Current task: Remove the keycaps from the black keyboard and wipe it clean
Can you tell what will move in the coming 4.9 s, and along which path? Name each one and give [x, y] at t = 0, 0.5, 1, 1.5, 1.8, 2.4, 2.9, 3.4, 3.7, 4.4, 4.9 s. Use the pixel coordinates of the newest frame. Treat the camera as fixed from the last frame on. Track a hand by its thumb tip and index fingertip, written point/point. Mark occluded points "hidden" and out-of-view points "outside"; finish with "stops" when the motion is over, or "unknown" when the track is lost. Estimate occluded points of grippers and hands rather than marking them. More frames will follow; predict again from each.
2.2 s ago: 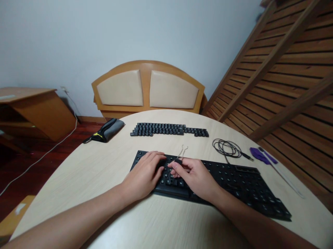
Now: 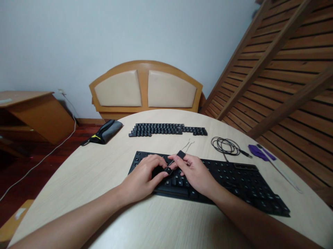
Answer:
black keycap: [169, 169] [169, 170] [169, 171] [170, 173] [170, 176] [170, 166] [155, 132] [154, 134] stops
left hand: [166, 173]/[168, 171] [166, 172]/[168, 168] [167, 175]/[172, 170] [168, 176]/[172, 174] [168, 178]/[172, 176] [166, 168]/[171, 165] [155, 132]/[157, 131] [153, 136]/[156, 134] [152, 137]/[155, 134] [152, 136]/[154, 133] [153, 133]/[154, 129]
right hand: [172, 156]/[167, 162] [171, 158]/[168, 166] [170, 159]/[169, 162] [171, 157]/[171, 165] stops

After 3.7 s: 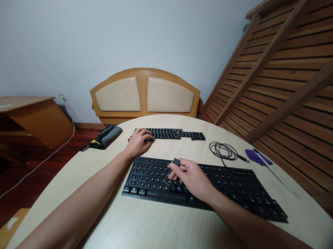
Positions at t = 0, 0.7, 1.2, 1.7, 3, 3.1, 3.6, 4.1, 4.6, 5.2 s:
wire keycap puller with black handle: [176, 163] [176, 163] [176, 162] [178, 162] [184, 171] [185, 172] [184, 173] [179, 184] [183, 168] [184, 166]
left hand: [151, 142]/[154, 139] [151, 141]/[153, 138] [152, 138]/[153, 134] [166, 171]/[172, 163] [166, 182]/[172, 169] [165, 182]/[172, 169] [165, 182]/[172, 169] [166, 182]/[171, 171] [170, 190]/[168, 180] [169, 184]/[171, 180]
right hand: [168, 164]/[169, 172] [169, 165]/[169, 172] [168, 163]/[168, 171] [174, 158]/[171, 167] [177, 172]/[173, 175] [177, 173]/[173, 176] [177, 175]/[175, 185] [172, 186]/[167, 186] [176, 170]/[174, 182] [177, 167]/[173, 178]

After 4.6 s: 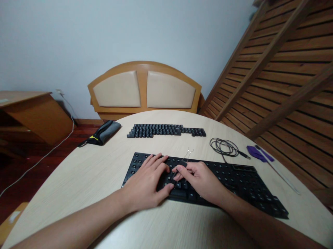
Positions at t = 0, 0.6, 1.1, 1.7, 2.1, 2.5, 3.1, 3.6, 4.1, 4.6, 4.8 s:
black keycap: [171, 179] [171, 178] [171, 178] [172, 180] [173, 180] [175, 184] [160, 129] [157, 136] stops
left hand: [170, 186]/[167, 177] [168, 180]/[170, 176] [169, 179]/[173, 176] [170, 181]/[175, 181] [172, 182]/[176, 180] [173, 184]/[178, 183] [160, 131]/[161, 129] [156, 136]/[157, 134] [153, 137]/[155, 134] stops
right hand: [175, 167]/[173, 178] [176, 164]/[172, 174] [175, 163]/[173, 175] [175, 162]/[171, 166] [176, 162]/[172, 170] stops

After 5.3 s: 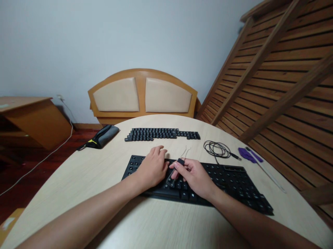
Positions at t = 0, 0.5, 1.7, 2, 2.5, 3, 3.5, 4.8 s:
wire keycap puller with black handle: [180, 163] [177, 165] [170, 183] [170, 186] [170, 182] [171, 174] [175, 167] [174, 167]
black keyboard: [196, 183] [189, 183] stops
black keycap: hidden [164, 185] hidden hidden [159, 185] [163, 182] [162, 178] [165, 178]
left hand: [167, 161]/[168, 153] [161, 166]/[164, 162] [159, 188]/[166, 175] [157, 190]/[166, 176] [153, 182]/[165, 174] [155, 187]/[164, 176] [163, 185]/[163, 178] [162, 185]/[167, 185]
right hand: [173, 161]/[171, 171] [169, 164]/[166, 171] [162, 189]/[156, 182] [163, 191]/[157, 185] [163, 189]/[156, 183] [165, 177]/[164, 183] [168, 169]/[164, 177] [166, 171]/[163, 178]

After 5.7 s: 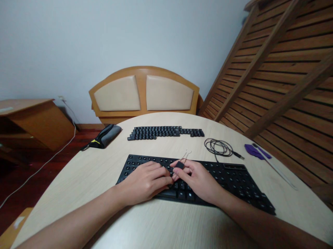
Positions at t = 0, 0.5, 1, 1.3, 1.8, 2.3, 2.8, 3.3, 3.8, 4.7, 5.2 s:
wire keycap puller with black handle: [180, 165] [179, 164] [180, 165] [180, 165] [180, 165] [179, 164] [175, 169] [166, 166] [161, 169] [164, 176] [167, 178]
black keycap: [172, 178] [170, 169] [161, 135] [159, 137] stops
left hand: [169, 185]/[173, 182] [165, 171]/[170, 168] [160, 137]/[162, 135] [159, 138]/[161, 137] [157, 139]/[159, 137] [167, 141]/[167, 140] [173, 169]/[177, 173] [166, 164]/[165, 170] [161, 169]/[159, 173] [167, 182]/[164, 188] [169, 184]/[169, 187]
right hand: [172, 168]/[169, 166] [171, 166]/[171, 166] [172, 167]/[171, 168] [172, 167]/[171, 168] [171, 167]/[171, 168] [172, 167]/[171, 172] [169, 176]/[176, 182] [177, 185]/[172, 168] [174, 204]/[167, 175] [173, 193]/[169, 184] [174, 191]/[169, 184]

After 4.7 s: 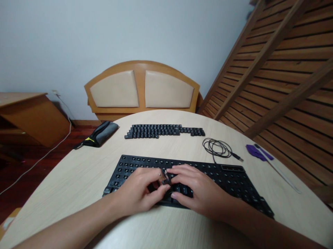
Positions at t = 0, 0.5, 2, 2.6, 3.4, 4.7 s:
wire keycap puller with black handle: [163, 179] [166, 181] [163, 168] [163, 168] [160, 166] [160, 165]
black keycap: [169, 190] [170, 188] [170, 180] [170, 182] [170, 182] [164, 137]
left hand: [167, 185]/[163, 192] [169, 188]/[169, 191] [168, 171]/[174, 173] [168, 170]/[170, 176] [166, 168]/[165, 174] [164, 166]/[164, 173]
right hand: [173, 197]/[168, 187] [173, 195]/[168, 187] [174, 191]/[171, 182] [172, 188]/[167, 185] [170, 185]/[167, 182] [166, 138]/[164, 136]

